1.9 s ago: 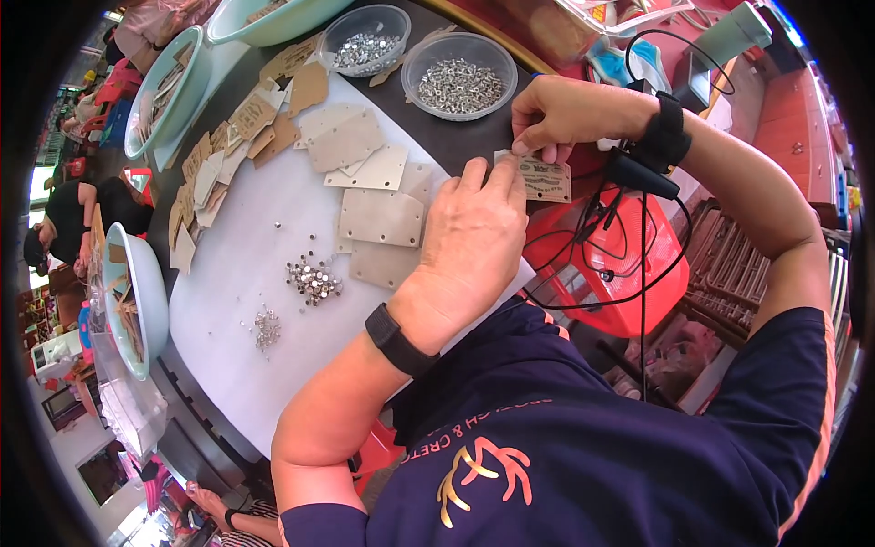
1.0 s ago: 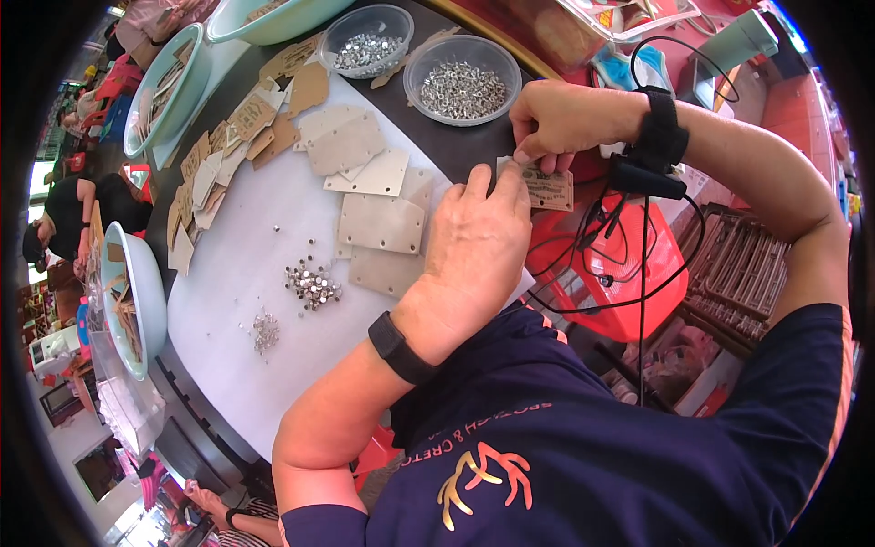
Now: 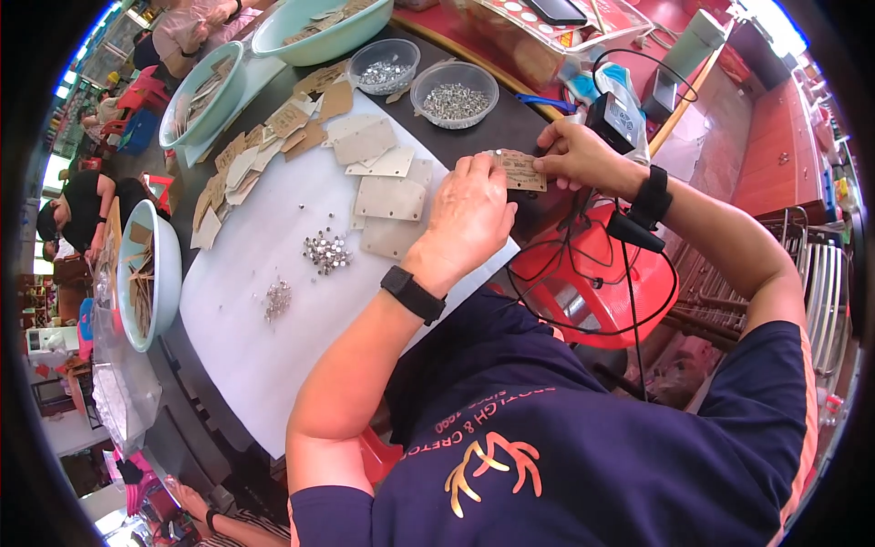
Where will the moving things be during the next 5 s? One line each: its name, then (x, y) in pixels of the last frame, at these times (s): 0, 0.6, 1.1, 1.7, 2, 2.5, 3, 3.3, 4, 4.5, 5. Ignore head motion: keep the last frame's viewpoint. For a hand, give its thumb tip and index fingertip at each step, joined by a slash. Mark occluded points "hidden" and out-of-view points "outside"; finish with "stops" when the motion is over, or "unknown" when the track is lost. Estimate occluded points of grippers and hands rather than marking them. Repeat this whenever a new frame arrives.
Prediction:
brown printed label with grey backing: (517, 171) (516, 171) (401, 278) (322, 356) (322, 385) (310, 388) (306, 387) (292, 382) (310, 374) (311, 367) (315, 358)
left hand: (508, 205)/(500, 174) (498, 176)/(488, 165) (362, 282)/(358, 267) (313, 355)/(318, 333) (314, 382)/(318, 366) (305, 387)/(306, 371) (300, 385)/(304, 370) (284, 379)/(288, 363) (308, 369)/(302, 355) (310, 363)/(303, 353) (313, 353)/(307, 343)
right hand: (536, 166)/(544, 154) (552, 149)/(535, 136) (443, 237)/(428, 227) (338, 328)/(337, 323) (320, 285)/(326, 278) (262, 266)/(267, 264) (259, 281)/(263, 275) (257, 308)/(266, 302) (305, 348)/(320, 349) (316, 344)/(322, 342) (327, 334)/(323, 329)

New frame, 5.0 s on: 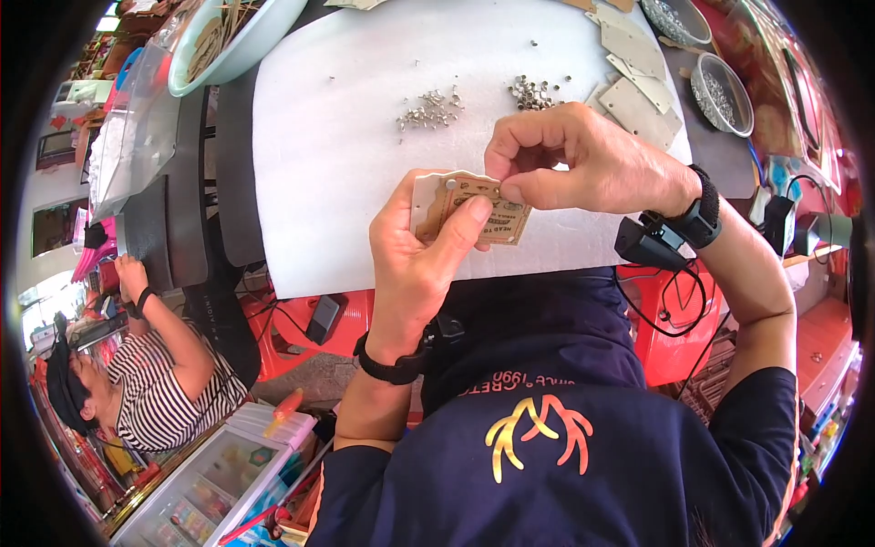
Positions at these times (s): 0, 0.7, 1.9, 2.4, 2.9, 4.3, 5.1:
brown printed label with grey backing: (470, 209) (481, 239) (459, 205) (480, 190) (485, 186) (498, 212) (461, 189)
small silver rivet cap: hidden hidden (511, 146) (503, 155) (505, 160) (525, 199) hidden
left hand: (480, 203)/(473, 185) (490, 231)/(499, 219) (460, 194)/(461, 172) (481, 172)/(487, 158) (491, 168)/(495, 155) (513, 206)/(502, 197) (458, 174)/(460, 155)
right hand: (513, 193)/(501, 183) (540, 148)/(536, 143) (518, 140)/(508, 160) (527, 161)/(531, 153) (532, 171)/(535, 158) (539, 212)/(531, 197) (521, 193)/(515, 196)

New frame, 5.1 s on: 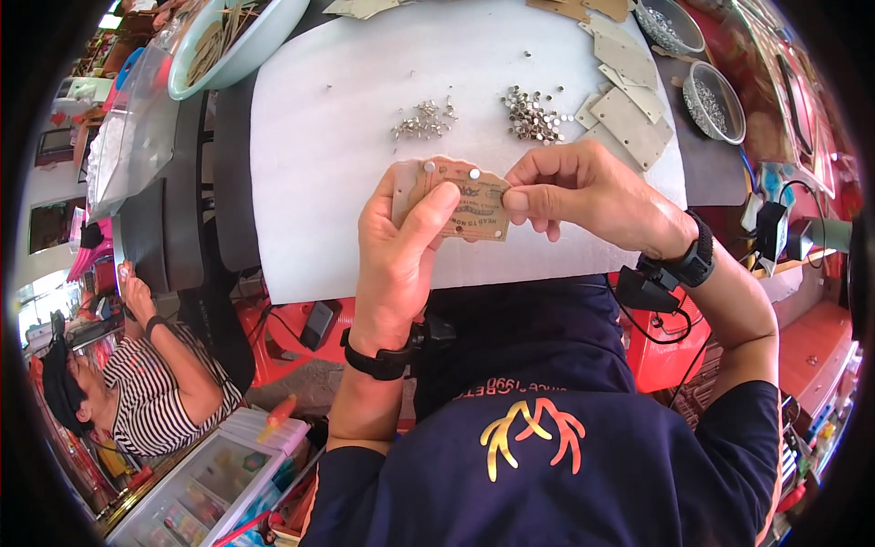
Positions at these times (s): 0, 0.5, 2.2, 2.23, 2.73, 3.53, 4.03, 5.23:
brown printed label with grey backing: (453, 200) (397, 216) (342, 217) (342, 216) (357, 194) (381, 190) (378, 190) (406, 191)
left hand: (449, 185)/(452, 166) (423, 238)/(418, 201) (360, 230)/(365, 213) (361, 228)/(365, 211) (374, 209)/(385, 189) (404, 210)/(400, 176) (407, 211)/(395, 170) (435, 211)/(414, 163)
right hand: (511, 204)/(506, 206) (454, 226)/(462, 222) (410, 142)/(415, 139) (410, 142)/(415, 140) (417, 198)/(418, 201) (440, 198)/(437, 207) (451, 200)/(440, 199) (468, 195)/(466, 206)

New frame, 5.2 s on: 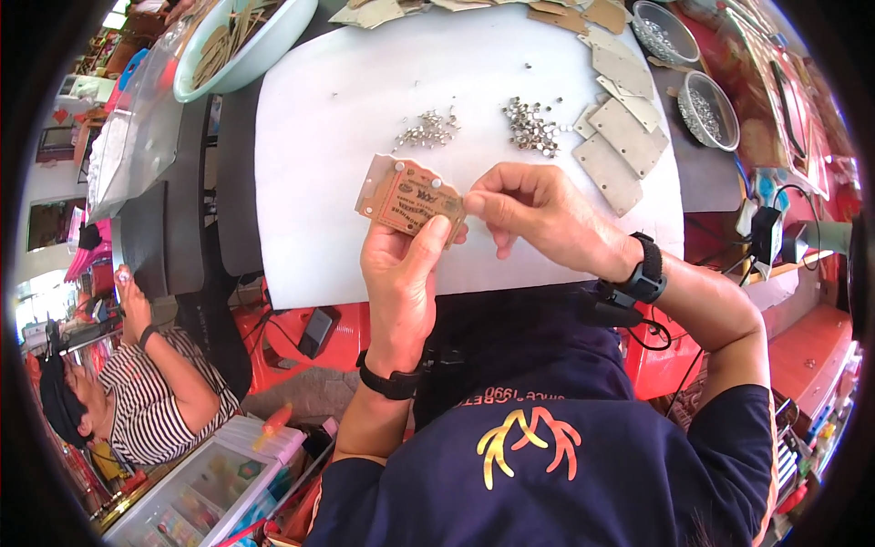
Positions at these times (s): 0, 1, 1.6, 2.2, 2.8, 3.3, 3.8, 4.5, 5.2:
brown printed label with grey backing: (412, 198) (431, 201) (433, 195) (433, 195) (432, 195) (427, 194) (415, 176) (425, 168) (438, 168)
left hand: (440, 219)/(418, 172) (460, 229)/(442, 181) (461, 222)/(446, 178) (461, 222)/(446, 179) (461, 224)/(446, 180) (456, 222)/(442, 179) (446, 199)/(435, 163) (460, 181)/(444, 157) (472, 184)/(456, 153)
right hand: (472, 203)/(470, 214) (544, 62)/(546, 62) (549, 67)/(555, 65) (530, 92)/(530, 92) (538, 83)/(545, 81) (534, 80)/(538, 78) (534, 96)/(534, 93) (499, 190)/(494, 199) (500, 197)/(508, 189)

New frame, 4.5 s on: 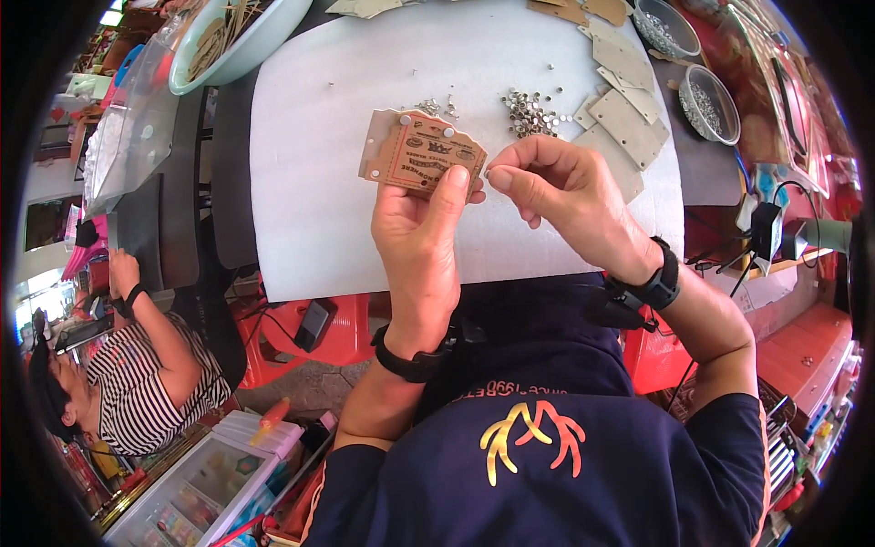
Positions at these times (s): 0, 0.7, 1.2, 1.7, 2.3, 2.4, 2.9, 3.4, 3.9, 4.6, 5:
brown printed label with grey backing: (422, 153) (436, 154) (437, 156) (441, 159) (454, 165) (456, 165) (477, 163) (708, 180) (705, 176) (698, 176) (697, 178)
left hand: (457, 166)/(442, 142) (470, 169)/(454, 138) (474, 172)/(457, 142) (479, 177)/(457, 137) (489, 188)/(473, 152) (491, 189)/(475, 152) (503, 184)/(503, 150) (698, 181)/(682, 176) (700, 185)/(685, 175) (686, 214)/(692, 196) (688, 220)/(690, 199)
right hand: (497, 176)/(493, 185) (498, 183)/(507, 176) (500, 184)/(506, 181) (499, 176)/(496, 169) (510, 188)/(511, 189) (512, 186)/(509, 191) (536, 184)/(525, 189) (730, 178)/(718, 184) (717, 172)/(713, 182) (711, 178)/(712, 187) (705, 175)/(706, 185)

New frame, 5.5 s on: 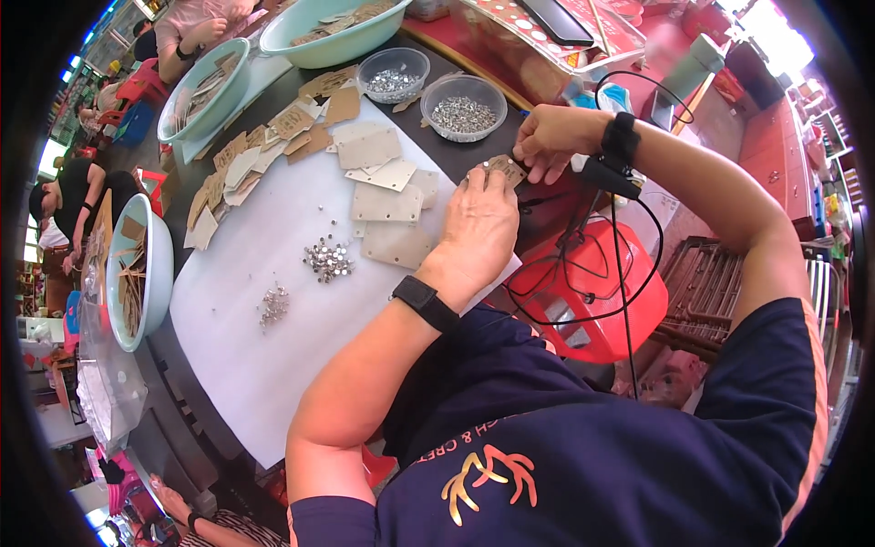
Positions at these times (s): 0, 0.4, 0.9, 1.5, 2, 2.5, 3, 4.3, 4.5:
brown printed label with grey backing: (500, 172) (506, 174) (508, 175) (519, 180) (428, 264) (403, 309) hidden hidden hidden
grey backing card with holes: (398, 245) (398, 245) (398, 245) (398, 245) (398, 245) (398, 245) (398, 245) (346, 318) (337, 326)
left hand: (507, 220)/(503, 192) (512, 225)/(519, 174) (516, 232)/(519, 181) (507, 154)/(502, 146) (423, 249)/(419, 233) (387, 291)/(381, 269) (362, 318)/(354, 283) (347, 334)/(357, 306) (335, 340)/(347, 318)
right hand: (517, 153)/(523, 160) (523, 175)/(533, 171) (531, 174)/(537, 171) (559, 155)/(540, 141) (461, 232)/(460, 223) (417, 274)/(420, 265) (365, 4)/(367, 23) (346, 297)/(355, 292) (325, 184)/(323, 179)

